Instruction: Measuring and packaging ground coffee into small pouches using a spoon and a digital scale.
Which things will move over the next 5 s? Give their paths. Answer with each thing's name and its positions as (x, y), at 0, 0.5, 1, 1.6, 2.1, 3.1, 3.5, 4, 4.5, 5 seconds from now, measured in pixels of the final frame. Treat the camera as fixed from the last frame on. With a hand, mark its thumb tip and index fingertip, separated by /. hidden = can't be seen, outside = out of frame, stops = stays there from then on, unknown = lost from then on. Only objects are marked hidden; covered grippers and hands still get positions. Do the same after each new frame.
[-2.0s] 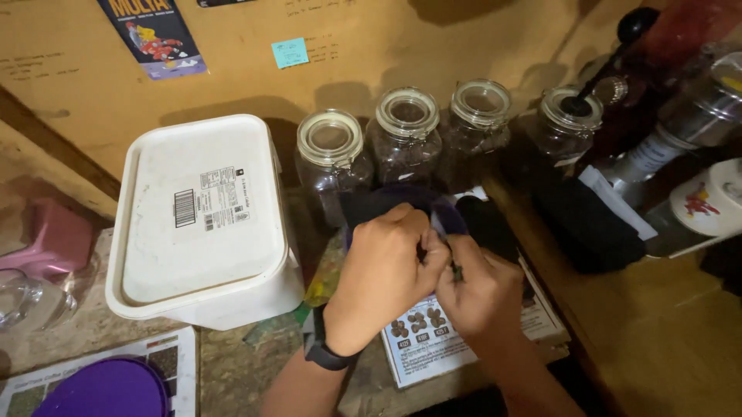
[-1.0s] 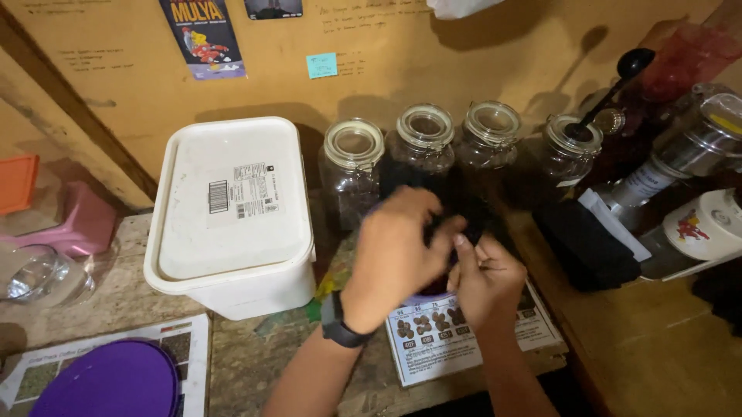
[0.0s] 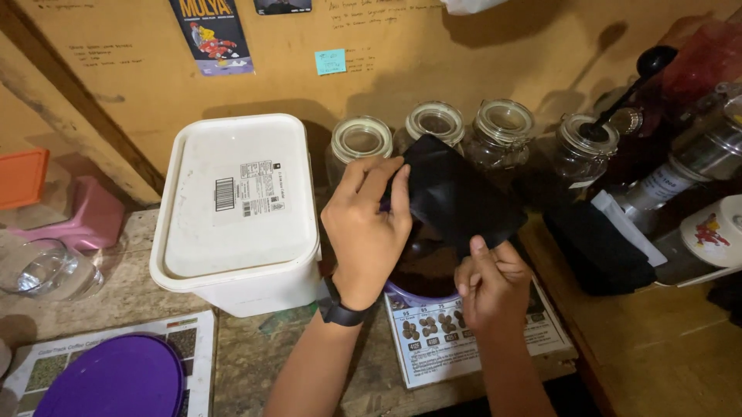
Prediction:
small black foil-lined pouch: (457, 195) (441, 206) (426, 206) (430, 207) (427, 191) (421, 161) (412, 149) (399, 140) (387, 147) (366, 144)
left hand: (403, 168)/(406, 163) (384, 173)/(388, 180) (367, 180)/(373, 185) (376, 176)/(382, 180) (435, 186)/(360, 136) (444, 202)/(407, 137) (437, 203)/(390, 129) (436, 203)/(377, 123) (418, 189)/(364, 130) (384, 166)/(356, 134)
right hand: (477, 244)/(477, 221) (475, 247)/(467, 249) (459, 255)/(449, 239) (455, 249)/(443, 236) (453, 240)/(441, 270) (454, 254)/(460, 223) (454, 249)/(448, 237) (463, 232)/(459, 233) (452, 262)/(434, 262) (464, 267)/(450, 263)

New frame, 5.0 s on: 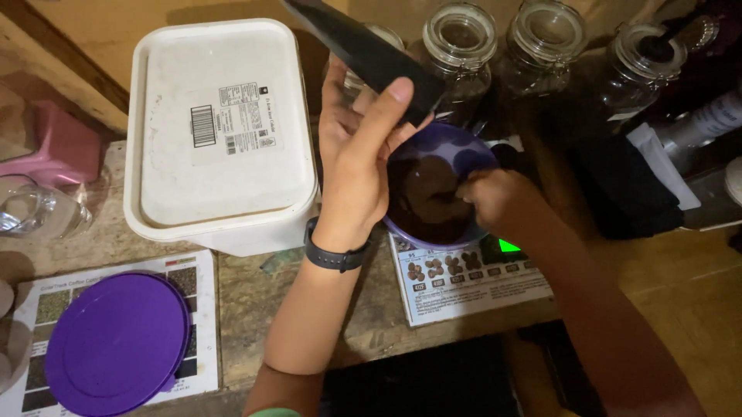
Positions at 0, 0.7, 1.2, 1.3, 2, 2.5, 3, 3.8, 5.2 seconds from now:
small black foil-lined pouch: (377, 58) (358, 64) (360, 70) (361, 71) (366, 73) (365, 73) (386, 78) (427, 110) (382, 89)
dark long-handled spoon: (452, 195) (456, 207) (479, 204) (481, 205) (486, 210) (488, 208) (534, 165) hidden (437, 201)
left hand: (401, 91)/(363, 44) (379, 87)/(356, 54) (363, 85)/(357, 94) (364, 87)/(358, 94) (369, 87)/(363, 97) (368, 87)/(361, 93) (406, 101)/(396, 93) (433, 113)/(444, 112) (358, 93)/(390, 62)
right hand: (479, 207)/(463, 202) (471, 207)/(462, 207) (498, 208)/(491, 201) (502, 212)/(497, 204) (505, 215)/(501, 209) (505, 211)/(506, 207) (557, 174)/(557, 165) (497, 162)/(487, 143) (458, 194)/(437, 192)

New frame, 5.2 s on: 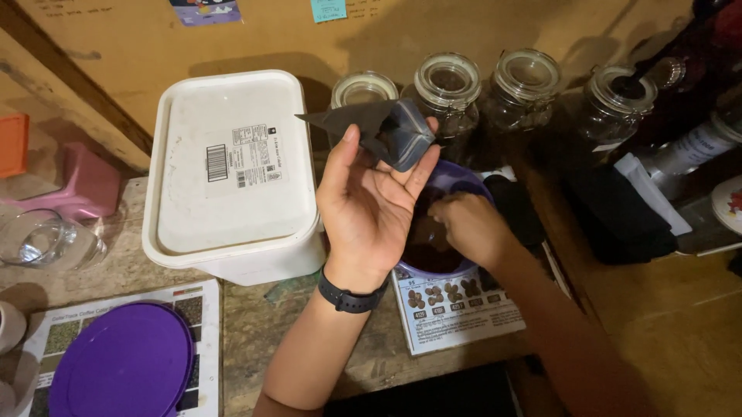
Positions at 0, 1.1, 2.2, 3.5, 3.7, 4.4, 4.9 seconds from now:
small black foil-lined pouch: (377, 130) (378, 131) (382, 131) (416, 148) (428, 151) (431, 155) (413, 148)
dark long-handled spoon: (434, 229) (448, 241) (502, 213) (540, 198) (549, 191) (494, 169) (575, 192)
left hand: (356, 134)/(384, 108) (363, 132)/(383, 112) (363, 135)/(391, 108) (441, 160)/(418, 139) (451, 166)/(427, 143) (444, 163)/(449, 180) (416, 153)/(404, 176)
right hand: (455, 223)/(435, 222) (464, 237)/(454, 238) (544, 217)/(536, 209) (580, 200)/(573, 194) (592, 196)/(586, 190) (527, 183)/(506, 173) (642, 201)/(617, 186)

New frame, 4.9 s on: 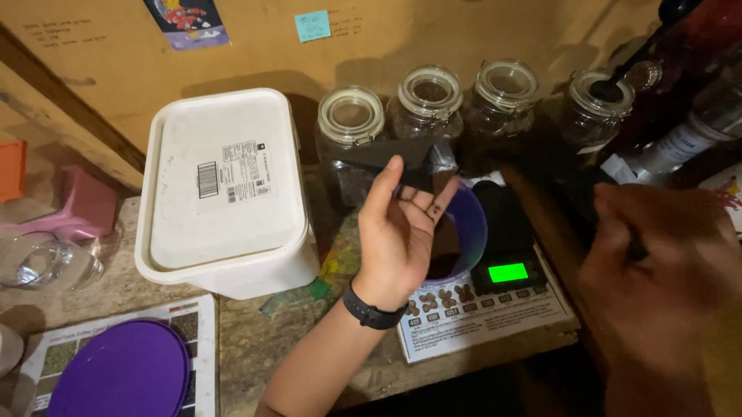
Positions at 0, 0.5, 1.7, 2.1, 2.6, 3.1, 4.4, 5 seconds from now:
small black foil-lined pouch: (397, 161) (385, 153) (385, 153) (383, 152) (383, 157) (394, 162) (397, 166) (409, 168)
dark long-handled spoon: (556, 197) hidden (442, 254) (467, 239) (501, 219) (515, 184) (552, 196) hidden
left hand: (400, 166)/(389, 188) (384, 159)/(387, 157) (384, 159)/(377, 173) (383, 160)/(382, 164) (390, 163)/(392, 165) (407, 171)/(403, 164) (397, 170)/(397, 178) (401, 169)/(413, 176)
right hand: (620, 203)/(596, 190) (465, 229)/(453, 229) (455, 248)/(443, 254) (470, 240)/(465, 237) (534, 214)/(527, 210) (551, 182)/(541, 175) (601, 199)/(591, 203) (478, 220)/(484, 207)

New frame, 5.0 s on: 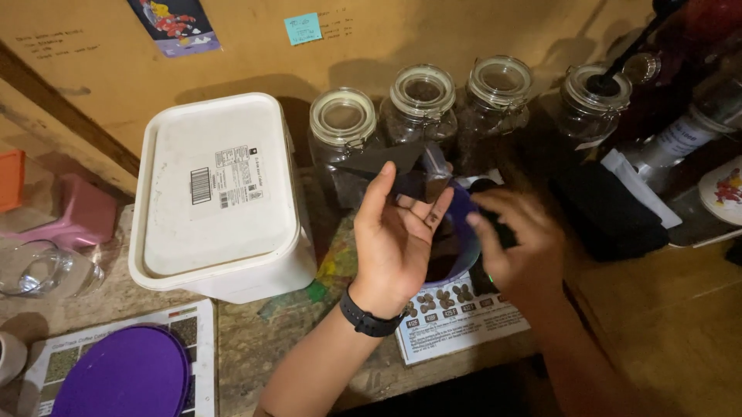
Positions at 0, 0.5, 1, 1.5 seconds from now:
small black foil-lined pouch: (397, 167) (434, 180) (458, 170) (457, 170)
left hand: (388, 168)/(402, 175) (401, 168)/(447, 180) (429, 171)/(463, 183) (448, 232)/(461, 192)
right hand: (469, 217)/(474, 204) (482, 182)/(482, 186) (512, 149)/(512, 153) (516, 152)/(509, 154)

